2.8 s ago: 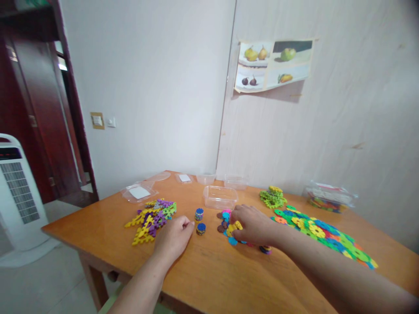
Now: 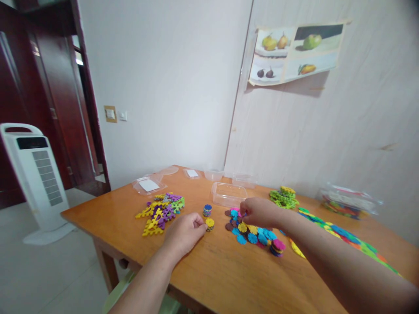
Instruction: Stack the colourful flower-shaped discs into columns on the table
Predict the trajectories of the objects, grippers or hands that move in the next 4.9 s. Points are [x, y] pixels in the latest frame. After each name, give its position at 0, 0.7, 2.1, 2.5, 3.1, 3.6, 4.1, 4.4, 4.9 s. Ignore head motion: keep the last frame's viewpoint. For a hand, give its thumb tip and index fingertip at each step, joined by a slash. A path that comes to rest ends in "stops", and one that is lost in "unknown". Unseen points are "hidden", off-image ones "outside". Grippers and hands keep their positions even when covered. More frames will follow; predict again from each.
yellow flower disc: [242, 228] [234, 223] [209, 222] [209, 222] hidden hidden hidden hidden hidden
right hand: [247, 221]/[244, 216] [237, 229]/[238, 224] [251, 236]/[246, 237] [217, 219]/[217, 219] [230, 213]/[231, 214] [258, 228]/[255, 220] [259, 227]/[256, 223] [261, 219]/[255, 214] [221, 215]/[218, 209]

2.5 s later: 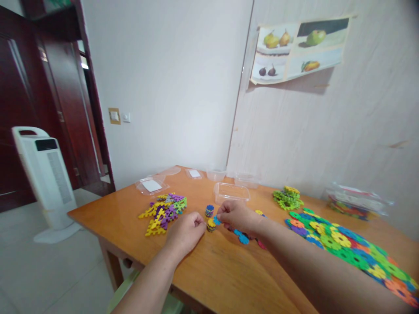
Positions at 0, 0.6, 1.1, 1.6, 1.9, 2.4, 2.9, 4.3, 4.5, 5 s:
right hand: [220, 220]/[219, 220] [232, 214]/[233, 214] [261, 229]/[258, 221] [262, 228]/[259, 223] [264, 219]/[257, 214] [223, 216]/[220, 210] [224, 214]/[222, 211] [224, 217]/[228, 220] [218, 219]/[222, 220] [220, 222]/[219, 221]

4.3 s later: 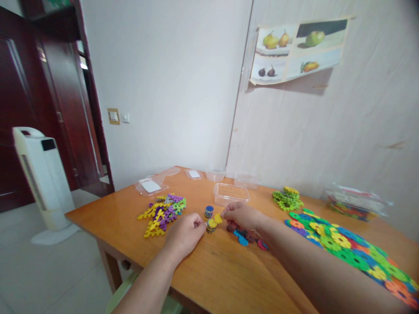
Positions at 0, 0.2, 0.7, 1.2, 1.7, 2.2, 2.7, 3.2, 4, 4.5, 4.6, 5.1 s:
yellow flower disc: hidden hidden hidden [248, 224] [245, 223] [212, 221] [222, 229] [222, 228] [212, 222] [212, 222] [212, 222] hidden
right hand: [223, 218]/[227, 221] [217, 220]/[221, 221] [219, 223]/[218, 222] [249, 222]/[250, 219] [243, 219]/[247, 220] [216, 217]/[220, 220] [226, 223]/[228, 225] [226, 233]/[226, 229] [225, 219]/[228, 221] [235, 238]/[233, 232] [233, 236]/[233, 229] [211, 227]/[216, 218]

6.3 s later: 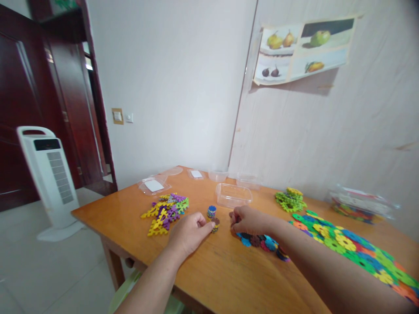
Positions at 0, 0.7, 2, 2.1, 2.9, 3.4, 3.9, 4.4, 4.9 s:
brown flower disc: [233, 225] [211, 208] [212, 208] [212, 208] [212, 208] hidden hidden hidden hidden
light blue flower disc: hidden hidden hidden hidden [222, 204] [211, 209] stops
brown flower disc: hidden hidden [231, 214] [231, 214] [231, 214] [232, 214] [232, 214] [230, 210] [213, 206]
left hand: [214, 224]/[204, 231] [205, 221]/[202, 230] [204, 223]/[202, 231] [204, 222]/[202, 231] [204, 222]/[202, 231] [204, 223]/[201, 231] [204, 223]/[202, 231] [204, 222]/[202, 231] [205, 222]/[208, 214]
right hand: [237, 233]/[237, 229] [213, 210]/[215, 205] [233, 217]/[238, 217] [234, 217]/[238, 216] [225, 204]/[226, 207] [216, 204]/[220, 208] [233, 216]/[235, 215] [231, 210]/[231, 212] [216, 205]/[218, 209]

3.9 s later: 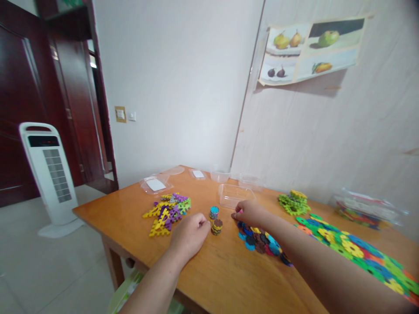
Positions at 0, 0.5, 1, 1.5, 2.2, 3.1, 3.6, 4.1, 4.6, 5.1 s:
brown flower disc: [234, 215] [233, 212] [216, 207] stops
left hand: [206, 224]/[204, 232] [206, 223]/[204, 232] [207, 223]/[210, 215] [212, 224]/[214, 215] [207, 222]/[209, 217] [204, 216]/[201, 220] [202, 214]/[199, 219] unknown
right hand: [236, 218]/[237, 216] [233, 211]/[234, 213] [218, 205]/[220, 210] unknown

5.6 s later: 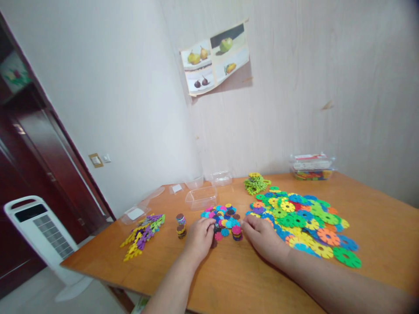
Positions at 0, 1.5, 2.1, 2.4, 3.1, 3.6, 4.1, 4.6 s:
brown flower disc: [215, 228] [180, 228] stops
yellow flower disc: hidden [206, 232] [206, 232] [206, 232] [207, 232] [193, 236] hidden hidden
left hand: [212, 226]/[217, 224] [177, 225]/[177, 225] [184, 228]/[181, 224] [194, 230]/[193, 224] [206, 237]/[209, 233] [193, 240]/[194, 235] [204, 242]/[208, 233] [202, 239]/[206, 232]

